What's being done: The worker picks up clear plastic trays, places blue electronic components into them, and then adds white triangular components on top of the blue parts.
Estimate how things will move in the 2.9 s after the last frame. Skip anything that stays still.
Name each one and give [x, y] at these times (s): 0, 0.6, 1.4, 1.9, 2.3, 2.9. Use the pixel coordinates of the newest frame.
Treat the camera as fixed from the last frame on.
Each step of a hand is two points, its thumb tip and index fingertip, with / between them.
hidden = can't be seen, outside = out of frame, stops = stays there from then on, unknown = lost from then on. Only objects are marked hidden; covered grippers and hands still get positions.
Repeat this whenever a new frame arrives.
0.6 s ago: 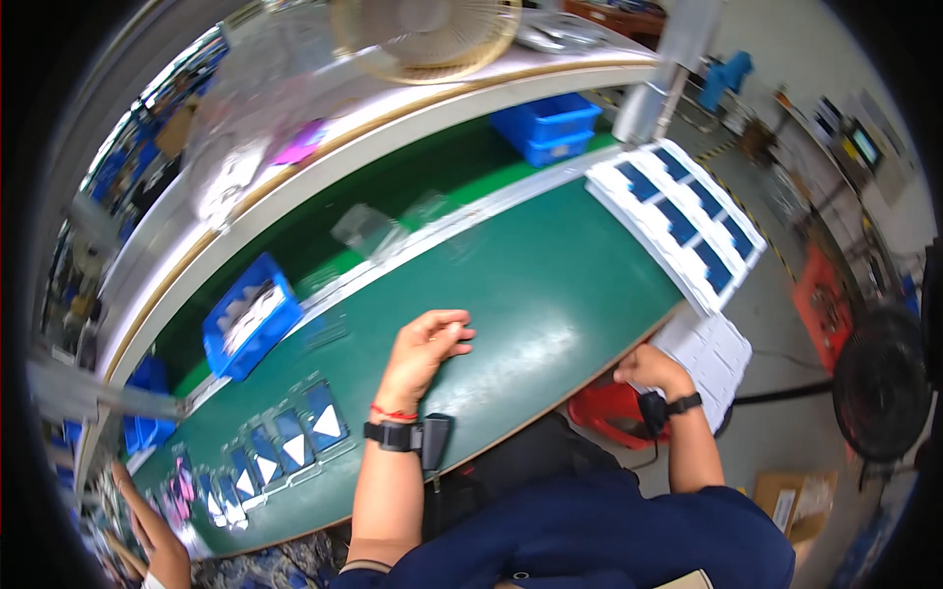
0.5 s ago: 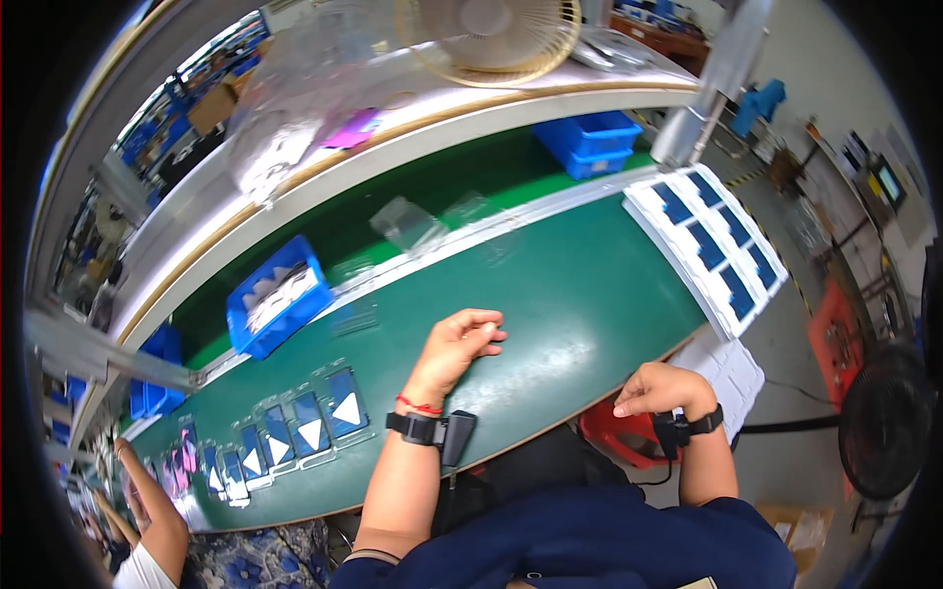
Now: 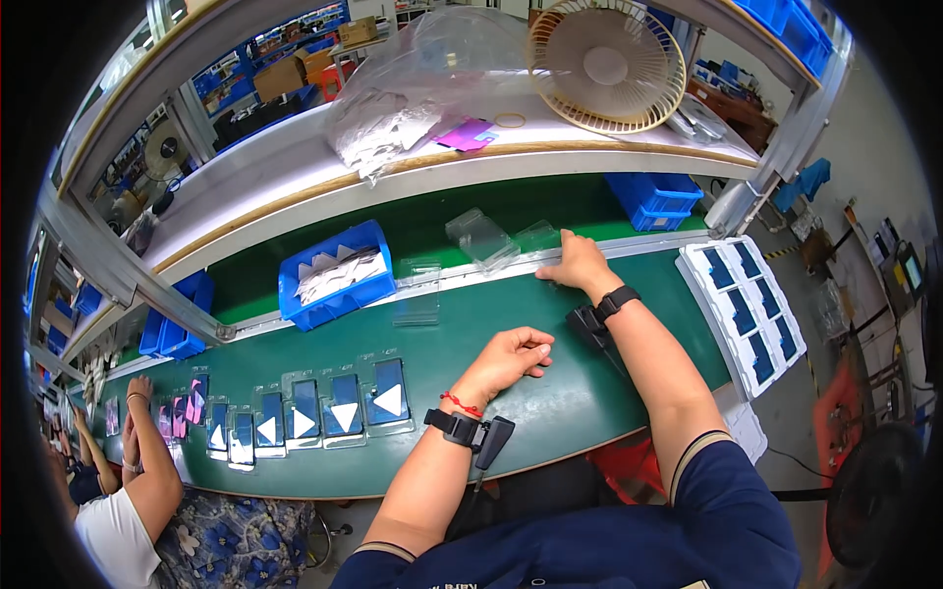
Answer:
clear plastic tray: [536, 239] [648, 290] [669, 314] stops
stack of clear plastic trays: [482, 239] [482, 239] [479, 235] [543, 332] [542, 347] [520, 345]
left hand: [547, 350]/[551, 344] [539, 345]/[543, 341] [542, 341]/[543, 336] [530, 316]/[525, 323] [526, 327]/[519, 337] [504, 316]/[501, 327]
right hand: [543, 273]/[566, 241] [644, 320]/[670, 285] [487, 267]/[502, 219] [534, 358]/[556, 298] [534, 357]/[546, 311] [564, 334]/[587, 305]

